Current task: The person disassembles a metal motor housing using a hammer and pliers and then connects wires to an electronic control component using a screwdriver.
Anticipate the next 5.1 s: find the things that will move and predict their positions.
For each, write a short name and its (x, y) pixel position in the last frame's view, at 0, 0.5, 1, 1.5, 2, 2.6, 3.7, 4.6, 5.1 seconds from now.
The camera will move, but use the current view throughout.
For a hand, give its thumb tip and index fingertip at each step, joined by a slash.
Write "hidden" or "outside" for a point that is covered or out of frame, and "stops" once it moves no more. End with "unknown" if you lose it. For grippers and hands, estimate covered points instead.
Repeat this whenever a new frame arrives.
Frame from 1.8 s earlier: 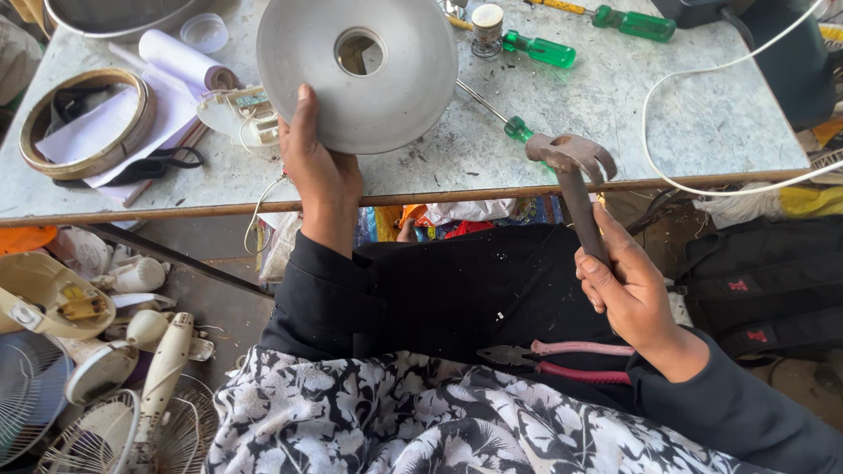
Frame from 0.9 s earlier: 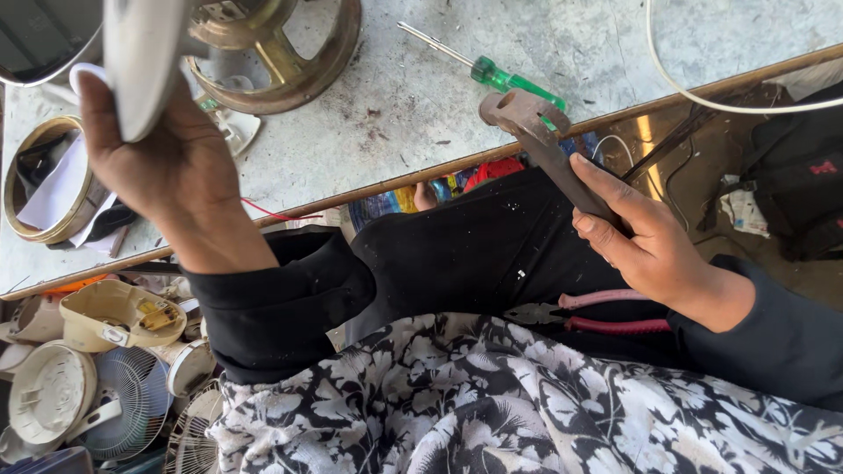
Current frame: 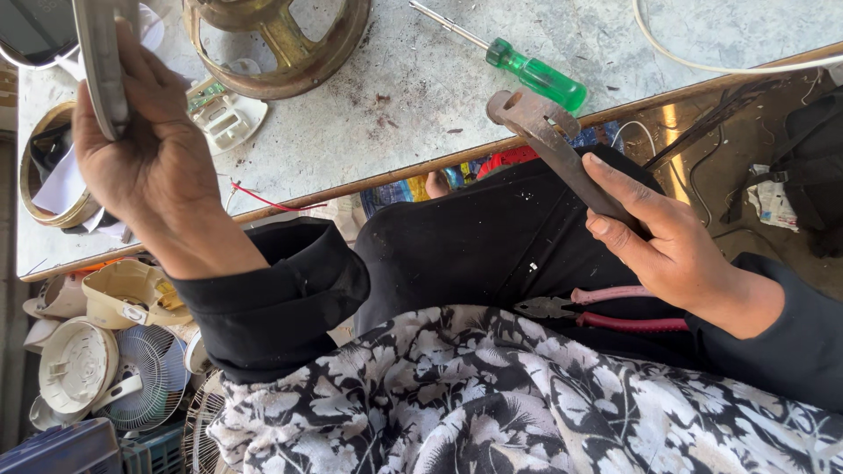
round silver metal plate with centre hole: (101, 55) (134, 52) (140, 41) (57, 44) (114, 46) (137, 42) (150, 42) (170, 308) (286, 297)
rusty claw hammer: (570, 167) (563, 175) (556, 177) (552, 180) (537, 186) (530, 194) (526, 198) stops
left hand: (82, 78)/(108, 41) (78, 91)/(98, 79) (82, 91)/(103, 71) (12, 67)/(27, 43) (68, 84)/(87, 68) (84, 92)/(104, 75) (91, 86)/(110, 71) (259, 221)/(261, 226) (328, 242)/(333, 254)
right hand: (597, 229)/(591, 162) (591, 234)/(581, 170) (583, 239)/(575, 173) (579, 240)/(568, 178) (575, 241)/(558, 181) (569, 249)/(552, 192) (564, 249)/(546, 195) (564, 270)/(538, 222) (566, 268)/(532, 233)

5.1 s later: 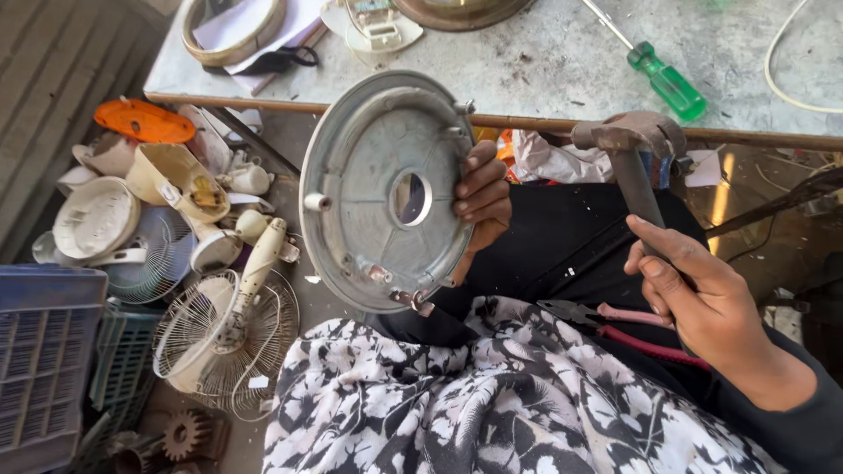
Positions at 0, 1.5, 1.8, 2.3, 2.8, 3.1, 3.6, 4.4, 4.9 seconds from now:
round silver metal plate with centre hole: (389, 195) outside outside outside outside outside outside outside (361, 201)
rusty claw hammer: (639, 195) (667, 177) (675, 170) (672, 170) (673, 175) (667, 176) (667, 174) (664, 173) (647, 179)
left hand: (443, 161)/(446, 172) outside outside outside outside outside outside outside (395, 135)/(430, 132)

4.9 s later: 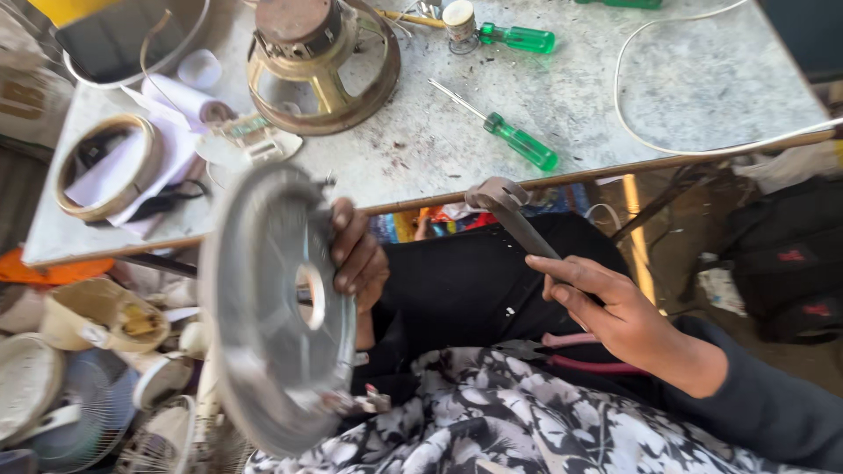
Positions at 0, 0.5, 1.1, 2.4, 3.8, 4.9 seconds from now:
round silver metal plate with centre hole: (281, 305) (449, 342) (466, 337) (493, 287) outside outside
rusty claw hammer: (529, 240) (607, 144) (711, 119) stops
left hand: (304, 236)/(337, 227) (374, 318)/(370, 291) (456, 337)/(441, 307) (442, 264)/(470, 232) (328, 180)/(325, 122) (338, 182)/(313, 118)
right hand: (561, 296)/(536, 262) (638, 207)/(613, 174) (532, 333)/(502, 296) (529, 364)/(504, 358) outside outside

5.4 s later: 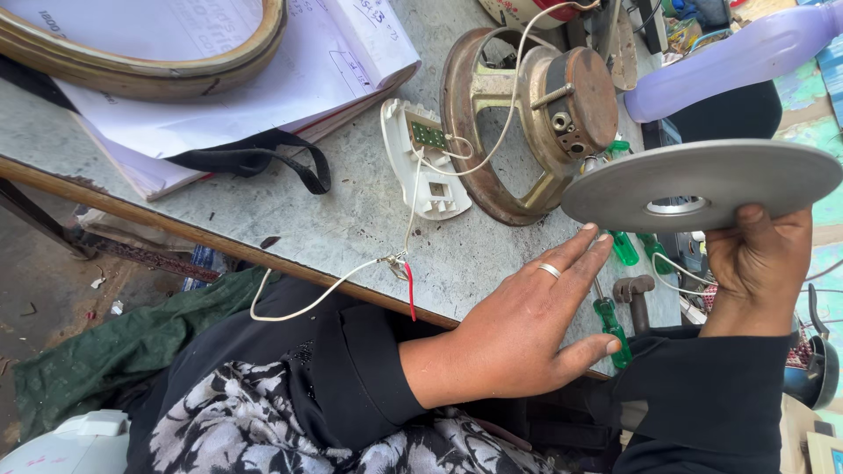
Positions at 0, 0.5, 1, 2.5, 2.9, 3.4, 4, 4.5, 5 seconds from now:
round silver metal plate with centre hole: (698, 184) (668, 303) (695, 392) (666, 357) (644, 357) (668, 389) (718, 457) (723, 452) (726, 452)
left hand: (611, 352)/(601, 237) (622, 351)/(568, 204) (617, 342)/(630, 264) (649, 351)/(676, 300) (624, 332)/(633, 271) (640, 385)/(634, 323) outside/(682, 413) outside/(672, 420) outside/(696, 430)
right hand: (751, 208)/(764, 178) (717, 347)/(725, 355) (659, 473)/(687, 455) (647, 435)/(662, 403) (651, 439)/(659, 406) (699, 473)/(722, 427) outside outside outside

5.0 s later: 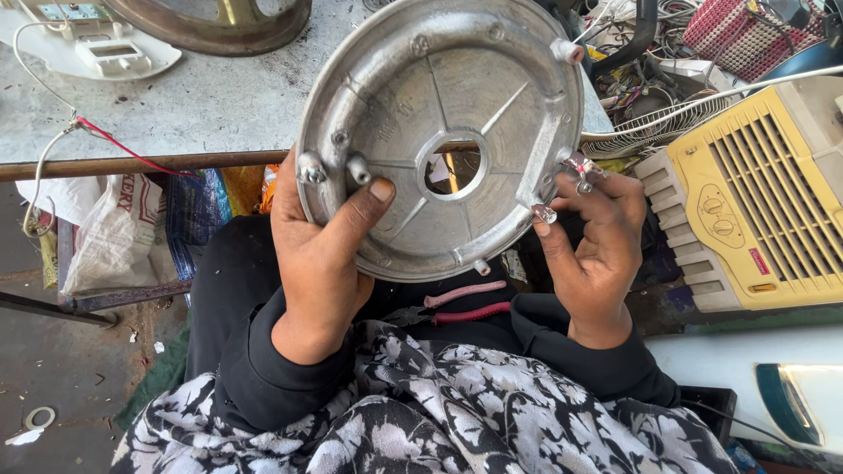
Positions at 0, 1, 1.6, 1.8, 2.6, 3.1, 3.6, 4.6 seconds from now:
round silver metal plate with centre hole: (440, 142) outside outside outside outside outside outside outside
left hand: (387, 192)/(348, 132) (354, 139)/(317, 74) (336, 117)/(329, 98) stops
right hand: (537, 216)/(566, 178) outside outside outside outside outside outside outside

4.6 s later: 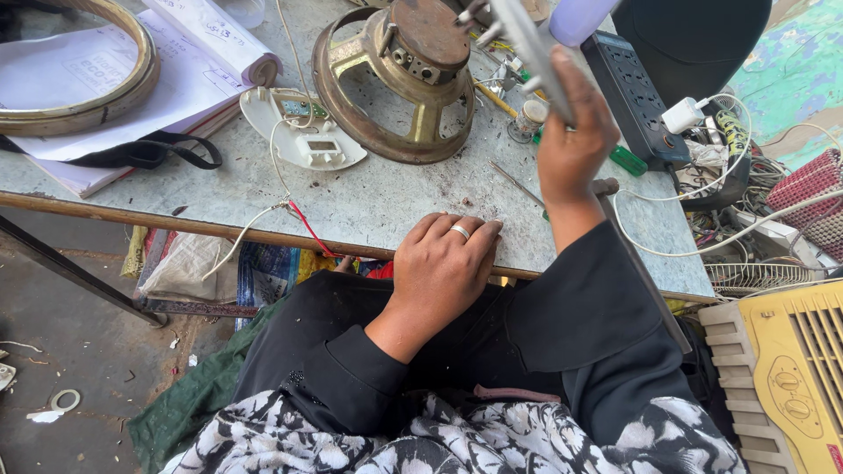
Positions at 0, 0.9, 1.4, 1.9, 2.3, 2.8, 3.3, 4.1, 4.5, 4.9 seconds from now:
round silver metal plate with centre hole: (532, 53) (538, 55) (529, 57) (534, 57) (537, 61) (542, 61) (621, 43) outside outside outside
left hand: (493, 238)/(495, 226) (492, 240)/(493, 228) (494, 239)/(496, 227) (494, 241)/(493, 228) (495, 243)/(497, 228) (495, 242)/(497, 227) (490, 244)/(493, 228) (476, 254)/(480, 230) (466, 248)/(472, 227) (469, 247)/(472, 227)
right hand: (556, 91)/(560, 56) (558, 89)/(562, 58) (549, 93)/(554, 62) (555, 96)/(561, 61) (559, 96)/(564, 63) (566, 93)/(572, 59) (637, 75)/(691, 61) outside (449, 18)/outside (457, 5)/outside

